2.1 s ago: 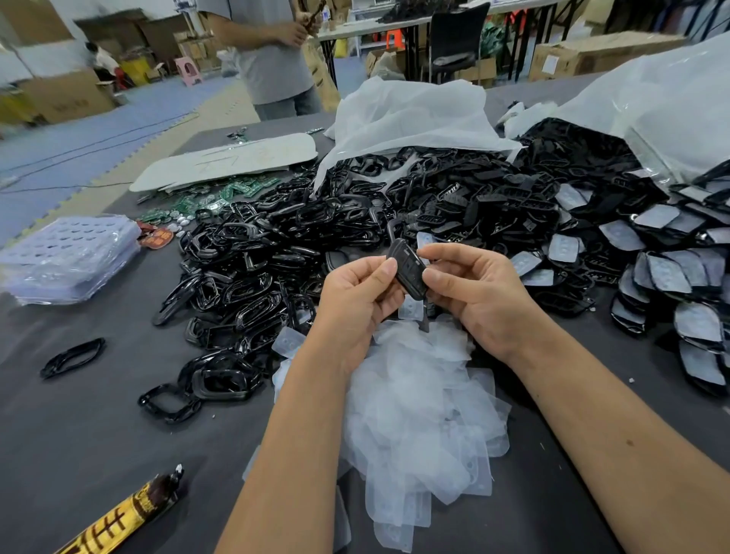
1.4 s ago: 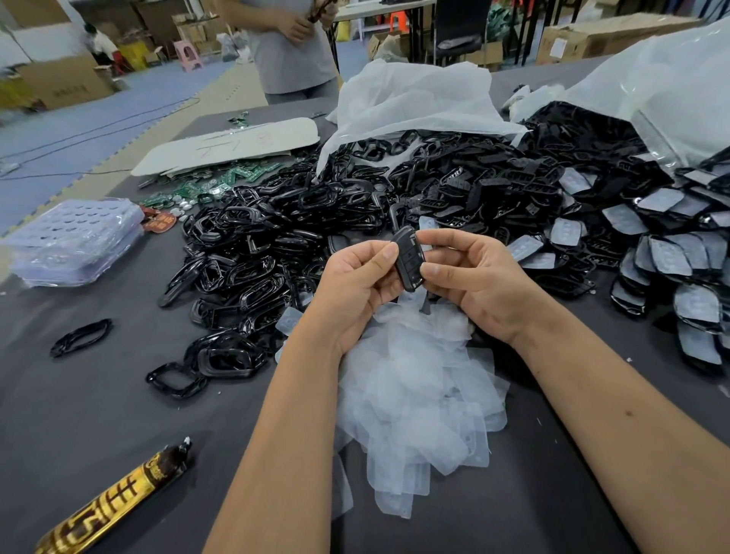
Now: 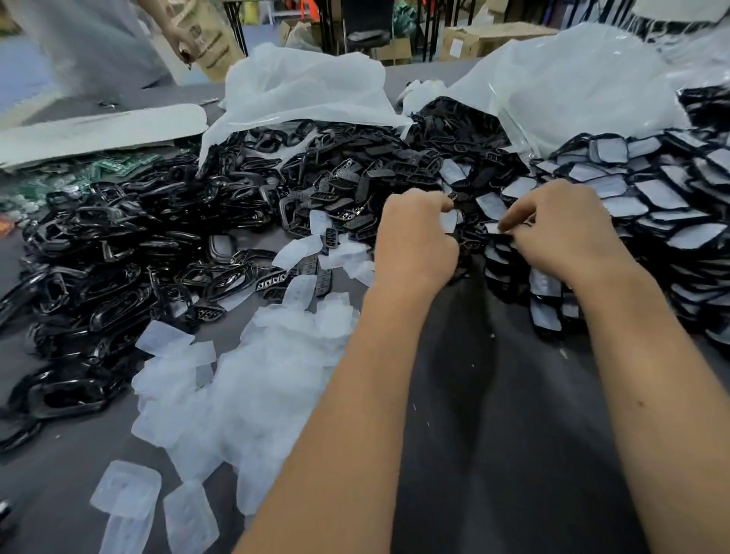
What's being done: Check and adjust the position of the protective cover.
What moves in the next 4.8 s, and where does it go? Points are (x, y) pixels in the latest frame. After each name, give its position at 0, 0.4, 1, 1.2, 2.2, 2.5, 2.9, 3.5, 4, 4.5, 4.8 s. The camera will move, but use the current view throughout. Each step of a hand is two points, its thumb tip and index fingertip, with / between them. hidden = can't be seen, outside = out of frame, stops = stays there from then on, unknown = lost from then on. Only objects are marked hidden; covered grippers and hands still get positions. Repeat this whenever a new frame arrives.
black key fob frame: hidden hidden hidden hidden (240, 245) (264, 250) (278, 255) (283, 252) (293, 255) (294, 252) (290, 249)
black button insert: hidden hidden (383, 181) (316, 227) (303, 237) (299, 236) (299, 246) (292, 250) (294, 256) (294, 254) (290, 251)
left hand: (423, 234)/(443, 200) (351, 233)/(359, 213) (329, 230)/(346, 224) (264, 244)/(283, 228) (235, 249)/(247, 230) (255, 244)/(256, 242) (255, 255)/(265, 238) (268, 262)/(268, 254) (284, 258)/(279, 253) (287, 258)/(275, 250) (286, 256)/(272, 247)
right hand: (527, 230)/(496, 229) (420, 210)/(394, 182) (387, 177)/(381, 174) (319, 222)/(312, 224) (303, 237)/(306, 241) (304, 242)/(305, 239) (296, 243)/(320, 248) (301, 239)/(310, 242) (304, 244)/(315, 251) (296, 241)/(317, 245) (295, 247)/(309, 247)

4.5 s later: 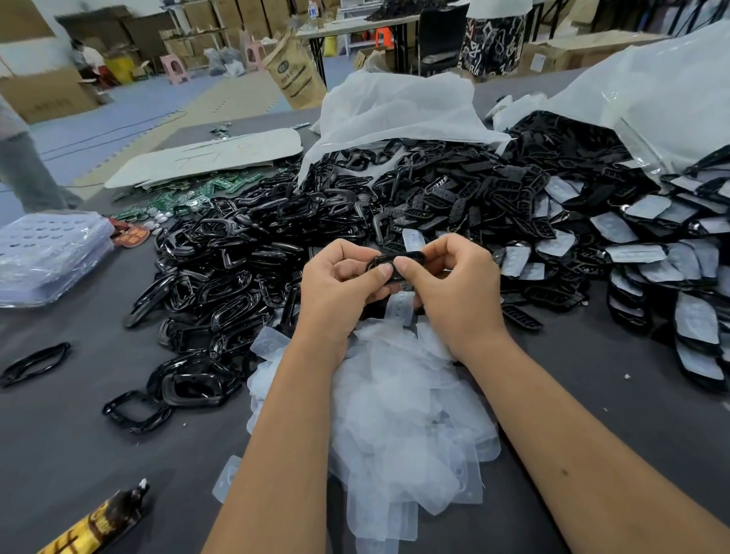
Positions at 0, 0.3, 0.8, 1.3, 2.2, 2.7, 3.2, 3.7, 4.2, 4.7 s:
black key fob frame: (395, 267) (392, 264) (391, 265) (388, 266) (361, 251) (376, 254) (374, 256) (375, 259) (379, 261) (386, 266)
black button insert: (395, 270) (392, 266) (391, 266) (389, 267) (363, 252) (378, 255) (374, 258) (378, 260) (377, 264) hidden
translucent protective cover: hidden hidden hidden hidden (397, 267) (425, 260) (403, 261) (407, 261) (401, 266) (388, 266)
left hand: (388, 274)/(377, 265) (387, 272)/(375, 262) (388, 274)/(375, 268) (386, 274)/(371, 266) (358, 258)/(343, 251) (373, 265)/(371, 251) (375, 266)/(372, 254) (373, 268)/(369, 258) (377, 272)/(373, 260) (378, 265)/(384, 251)
right hand: (398, 257)/(418, 262) (396, 262)/(411, 263) (406, 270)/(413, 264) (404, 264)/(401, 261) (397, 259)/(416, 258) (417, 252)/(423, 258) (401, 265)/(406, 248) (417, 268)/(417, 257) (410, 257)/(412, 247) (397, 261)/(411, 260)

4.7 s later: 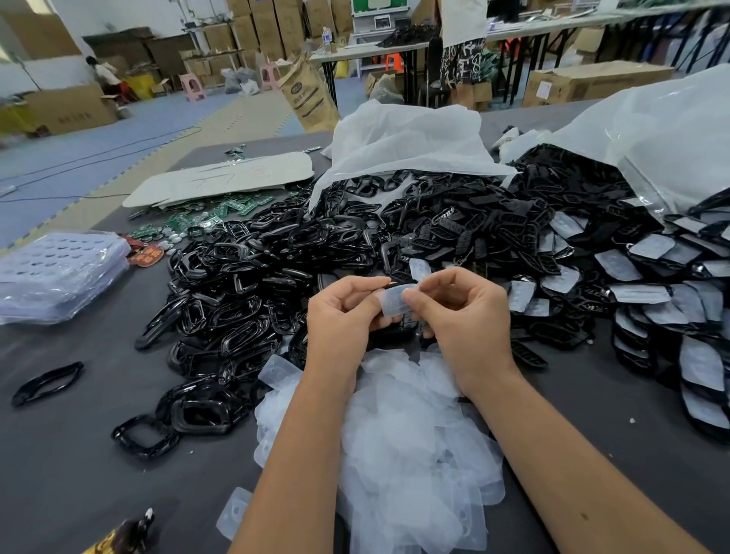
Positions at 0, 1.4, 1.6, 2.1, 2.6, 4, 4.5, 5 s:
black key fob frame: (394, 299) (395, 307) (394, 303) (394, 299) (391, 297) (394, 302) (394, 305) (374, 291)
translucent protective cover: (396, 299) (394, 307) (394, 304) (394, 299) (394, 297) (394, 302) (394, 303) (374, 290)
left hand: (385, 297)/(392, 285) (389, 306)/(394, 292) (389, 299)/(392, 291) (384, 296)/(387, 287) (383, 293)/(388, 287) (396, 310)/(390, 291) (395, 313)/(389, 294) (364, 297)/(367, 285)
right hand: (404, 294)/(418, 294) (406, 293)/(417, 301) (402, 292)/(415, 301) (403, 291)/(426, 287) (407, 288)/(409, 291) (411, 293)/(415, 278) (412, 296)/(421, 281) (389, 311)/(376, 283)

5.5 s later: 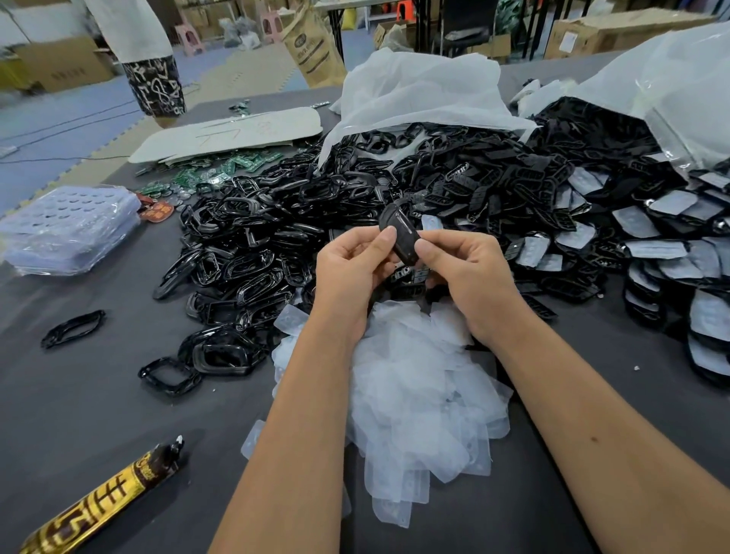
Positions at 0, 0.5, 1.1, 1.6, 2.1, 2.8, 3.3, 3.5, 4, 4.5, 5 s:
black key fob frame: (400, 233) (398, 235) (395, 242) (419, 225) (645, 203) (655, 253) stops
black button insert: (403, 235) (401, 237) (396, 243) (418, 228) hidden hidden hidden hidden hidden hidden hidden
black key fob frame: hidden hidden hidden hidden hidden hidden hidden (414, 278) (344, 249) (371, 247) (372, 246)
black button insert: hidden hidden hidden hidden hidden hidden hidden (469, 214) (399, 249) (405, 240) (413, 234)
left hand: (392, 235)/(396, 239) (389, 235)/(395, 241) (385, 240)/(389, 241) (409, 226)/(410, 224) (576, 220)/(616, 191) (496, 221)/(501, 216) (447, 232)/(462, 219) (399, 236)/(414, 227) (351, 267)/(330, 240) (354, 227)/(371, 233) (377, 249)/(378, 237)
right hand: (417, 245)/(405, 235) (412, 258)/(409, 232) (409, 264)/(408, 233) (435, 247)/(429, 222) (677, 208)/(661, 191) (537, 209)/(509, 202) (514, 202)/(494, 201) (461, 211)/(460, 205) (397, 254)/(406, 242) (413, 246)/(417, 236) (420, 241)/(427, 237)

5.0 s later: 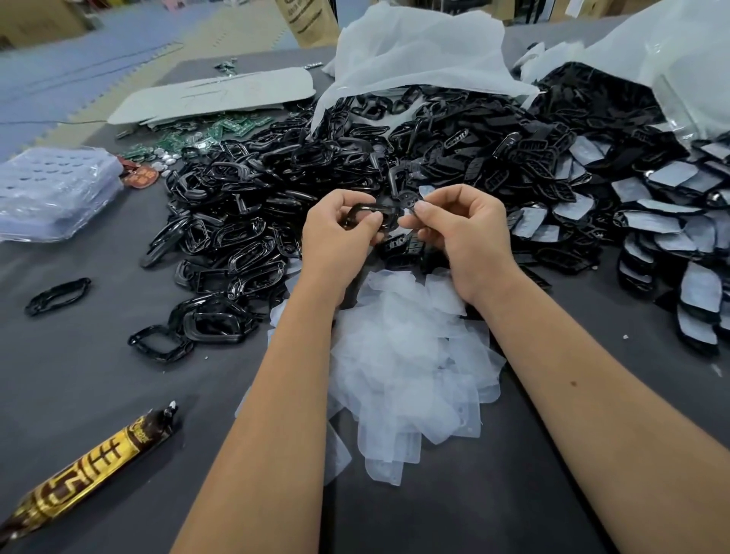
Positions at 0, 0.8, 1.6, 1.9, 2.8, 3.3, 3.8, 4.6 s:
black key fob frame: (367, 215) (382, 218) (380, 215) (376, 211) (395, 214) (390, 215) (387, 214) (372, 192)
black button insert: (409, 202) (408, 204) (406, 197) (405, 200) (398, 218) (392, 218) (390, 216) (374, 193)
translucent protective cover: hidden hidden hidden hidden hidden hidden (473, 295) (390, 243)
left hand: (372, 218)/(373, 205) (388, 222)/(401, 198) (358, 202)/(354, 207) (351, 207)/(349, 215) (384, 224)/(386, 217) (385, 225)/(380, 218) (380, 221)/(374, 216) (367, 204)/(362, 203)
right hand: (417, 210)/(424, 205) (416, 217)/(407, 192) (415, 210)/(413, 198) (419, 206)/(417, 200) (405, 218)/(424, 206) (400, 218)/(416, 213) (447, 289)/(453, 270) (398, 229)/(403, 243)

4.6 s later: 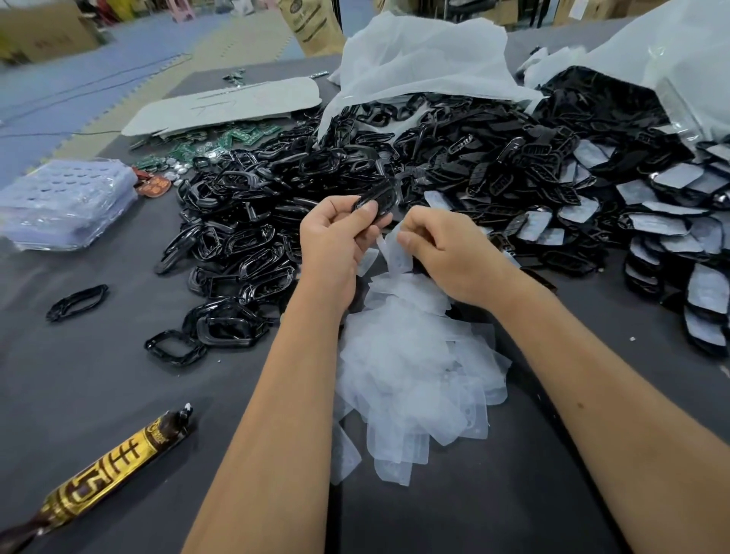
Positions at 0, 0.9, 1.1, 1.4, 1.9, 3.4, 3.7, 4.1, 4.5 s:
black key fob frame: (378, 199) (376, 202) (385, 211) (389, 219) (400, 221) (402, 225) stops
black button insert: (380, 200) (379, 203) (387, 212) (391, 220) hidden hidden hidden hidden hidden
translucent protective cover: (396, 248) (421, 222) (420, 219) (426, 203) (408, 218) (405, 225) stops
left hand: (373, 210)/(368, 209) (371, 213)/(365, 203) (379, 219)/(373, 209) (384, 226)/(380, 216) (392, 219)/(395, 216) (399, 221)/(396, 216) (401, 224)/(396, 215) (398, 222)/(395, 218) (395, 226)/(397, 218)
right hand: (404, 235)/(409, 248) (420, 221)/(427, 222) (424, 211)/(423, 219) (438, 195)/(426, 206) (423, 216)/(420, 211) (416, 212)/(425, 222) (422, 208)/(430, 222) (419, 208)/(429, 225) (419, 213)/(432, 229)

